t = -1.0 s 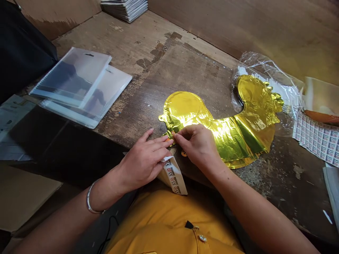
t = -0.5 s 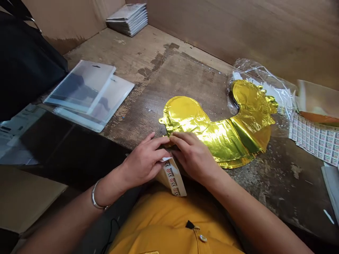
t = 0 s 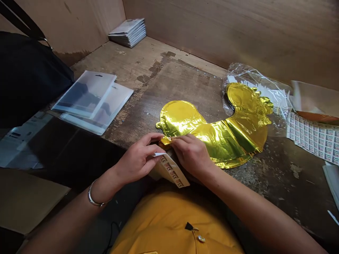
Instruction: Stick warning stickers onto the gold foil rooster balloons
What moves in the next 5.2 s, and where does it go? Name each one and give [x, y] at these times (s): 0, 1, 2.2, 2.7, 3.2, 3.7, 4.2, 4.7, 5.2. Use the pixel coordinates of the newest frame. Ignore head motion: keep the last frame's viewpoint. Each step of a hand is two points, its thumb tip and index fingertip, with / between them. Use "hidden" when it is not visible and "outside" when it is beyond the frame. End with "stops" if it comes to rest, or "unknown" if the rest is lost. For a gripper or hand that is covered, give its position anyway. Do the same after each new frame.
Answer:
white sticker backing sheet: [171, 171] [172, 175] [158, 185] [175, 194] [189, 189] [206, 204] [214, 207] [200, 203] [202, 204]
gold foil balloon: [222, 141] [227, 140] [250, 114] stops
small CE warning sticker: [179, 183] [184, 186] [180, 194] [207, 182] [222, 187] [224, 198] [236, 212] [219, 195] [226, 203]
small CE warning sticker: [174, 174] [179, 176] [176, 182] [192, 173] [204, 184] [205, 198] [216, 206] [213, 204] [209, 202]
small CE warning sticker: [168, 167] [174, 166] [174, 171] [178, 165] [187, 182] [187, 197] [189, 198] [191, 200] [192, 201]
small CE warning sticker: [164, 160] [170, 158] hidden [167, 159] [169, 176] [171, 198] hidden hidden hidden
left hand: [158, 155]/[165, 154] [167, 153]/[171, 151] [167, 155]/[173, 157] [164, 152]/[163, 154] [178, 176]/[166, 181] [193, 203]/[181, 168] [196, 199]/[206, 194] [191, 217]/[192, 179] [181, 199]/[180, 184]
right hand: [172, 145]/[170, 146] [171, 129]/[181, 140] [269, 117]/[272, 121] [227, 185]/[206, 169] [216, 192]/[211, 172] [233, 194]/[232, 197] [242, 199]/[224, 183] [228, 196]/[225, 203] [232, 202]/[229, 207]

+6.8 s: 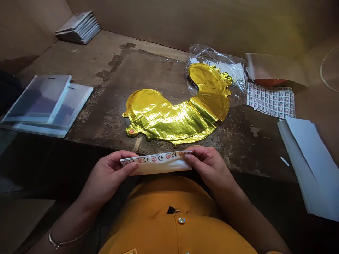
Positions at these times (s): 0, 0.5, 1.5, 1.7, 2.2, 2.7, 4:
white sticker backing sheet: [158, 164] [157, 159] [150, 167] [146, 169] [128, 174] [139, 155] [140, 151]
small CE warning sticker: [183, 155] [181, 149] [166, 154] [164, 152] [149, 157] [141, 122] [138, 125]
small CE warning sticker: [172, 156] [168, 151] [156, 156] [154, 154] [144, 154] hidden hidden
left hand: [139, 161]/[136, 161] [133, 152]/[126, 141] [151, 159]/[150, 162] [151, 157]/[149, 160] [142, 155]/[139, 160] [131, 151]/[133, 154] [132, 148]/[133, 151]
right hand: [184, 155]/[182, 163] [183, 150]/[181, 156] [170, 148]/[170, 150] [169, 152]/[166, 154] [162, 156]/[152, 159] [143, 120]/[146, 124] [140, 125]/[144, 130]

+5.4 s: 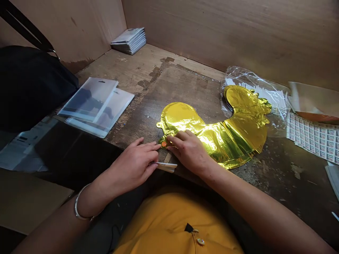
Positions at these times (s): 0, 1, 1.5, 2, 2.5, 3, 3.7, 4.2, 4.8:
white sticker backing sheet: [165, 168] [171, 167] [173, 167] [173, 166] [181, 174] [168, 179] [161, 181] [173, 166] [172, 166]
gold foil balloon: [220, 143] [224, 140] [226, 139] [238, 124] [248, 112] stops
small CE warning sticker: hidden hidden hidden hidden [181, 165] [180, 168] [177, 171] [175, 134] [171, 138]
left hand: [156, 162]/[155, 166] [168, 155]/[166, 159] [170, 156]/[166, 160] [169, 156]/[165, 161] [177, 170]/[174, 172] [172, 168]/[173, 171] [171, 166]/[168, 170] [164, 158]/[165, 160] [163, 157]/[164, 159]
right hand: [168, 146]/[168, 142] [179, 135]/[181, 138] [201, 147]/[196, 146] unknown

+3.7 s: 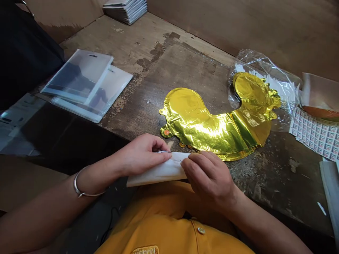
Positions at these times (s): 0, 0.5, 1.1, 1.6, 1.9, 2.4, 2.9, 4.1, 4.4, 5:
white sticker backing sheet: [162, 171] [175, 156] [173, 155] [172, 155] [172, 155] [171, 155] [171, 156] [171, 155] [173, 156] [178, 157]
gold foil balloon: [220, 134] [220, 134] [220, 134] [220, 134] [220, 134] [220, 134] [220, 134] [231, 133] [233, 133] [208, 126]
small CE warning sticker: [180, 162] [179, 122] [173, 126] [173, 127] [172, 127] [172, 127] [174, 124] hidden hidden hidden
left hand: [173, 156]/[169, 160] [165, 147]/[166, 149] [164, 146]/[165, 148] [164, 146]/[165, 148] [164, 146]/[165, 148] [164, 146]/[165, 148] [163, 146]/[165, 147] [163, 142]/[164, 145] [163, 144]/[164, 146] [173, 147]/[170, 151]
right hand: [188, 168]/[183, 167] [182, 123]/[181, 129] [179, 127]/[179, 132] [179, 127]/[179, 132] [178, 128]/[177, 133] [176, 129]/[178, 134] [182, 134]/[178, 129] [177, 126]/[178, 127] [177, 120]/[185, 131] [202, 111]/[205, 107]

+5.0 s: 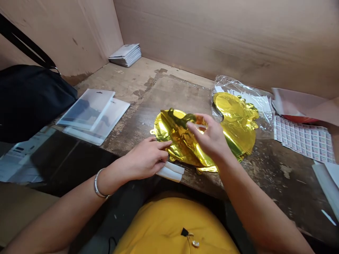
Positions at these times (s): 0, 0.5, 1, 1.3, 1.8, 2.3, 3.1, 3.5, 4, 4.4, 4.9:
white sticker backing sheet: [171, 171] [171, 171] [180, 175] [171, 176] [170, 177] [168, 179] [170, 185] [170, 184] [166, 185] [170, 183] [172, 179]
gold foil balloon: [193, 141] [247, 111] [239, 116] stops
small CE warning sticker: hidden hidden hidden [174, 167] [173, 169] [177, 172] [176, 174] [178, 175] [176, 174] [181, 168] [169, 141]
left hand: [165, 162]/[163, 166] [165, 161]/[161, 167] [169, 166]/[167, 170] [169, 174]/[166, 172] [166, 170]/[164, 170] [164, 172]/[161, 176] [170, 175]/[168, 177] [170, 176]/[171, 178] [169, 175]/[167, 179] [167, 173]/[166, 177] [162, 167]/[164, 167]
right hand: [186, 129]/[189, 125] [240, 125]/[239, 128] [207, 157]/[205, 146] [184, 172]/[185, 175] [185, 174]/[187, 177] [183, 173]/[183, 179] [185, 172]/[184, 167] [182, 172]/[182, 175] [182, 180]/[178, 177] [187, 165]/[187, 167] [172, 140]/[173, 143]

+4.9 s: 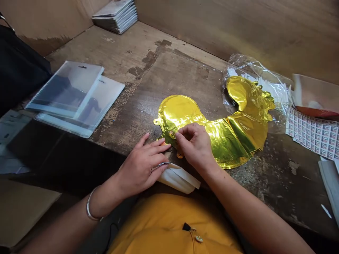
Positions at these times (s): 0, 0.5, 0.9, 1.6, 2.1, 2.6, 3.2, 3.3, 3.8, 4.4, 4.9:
white sticker backing sheet: [177, 178] [176, 178] [176, 178] [171, 173] [175, 175] [173, 171] [176, 182] [175, 181] [176, 181] [187, 178] [177, 182]
gold foil balloon: [222, 140] [222, 140] [222, 140] [222, 140] [227, 143] [228, 142] [230, 139] [236, 139] [234, 102] [256, 109] [256, 109]
left hand: [166, 164]/[167, 164] [166, 164]/[167, 165] [166, 164]/[166, 165] [160, 162]/[164, 164] [161, 164]/[164, 166] [160, 159]/[163, 161] [175, 161]/[174, 161] [176, 160]/[174, 161] [171, 161]/[170, 162] [177, 166]/[174, 167] [176, 173]/[170, 176]
right hand: [178, 133]/[178, 137] [174, 136]/[175, 140] [174, 136]/[175, 140] [172, 148]/[172, 143] [170, 145]/[170, 140] [170, 132]/[180, 140] [179, 121]/[182, 127] [183, 128]/[187, 119] [243, 114]/[247, 124] [222, 155]/[219, 143] [193, 168]/[190, 165]

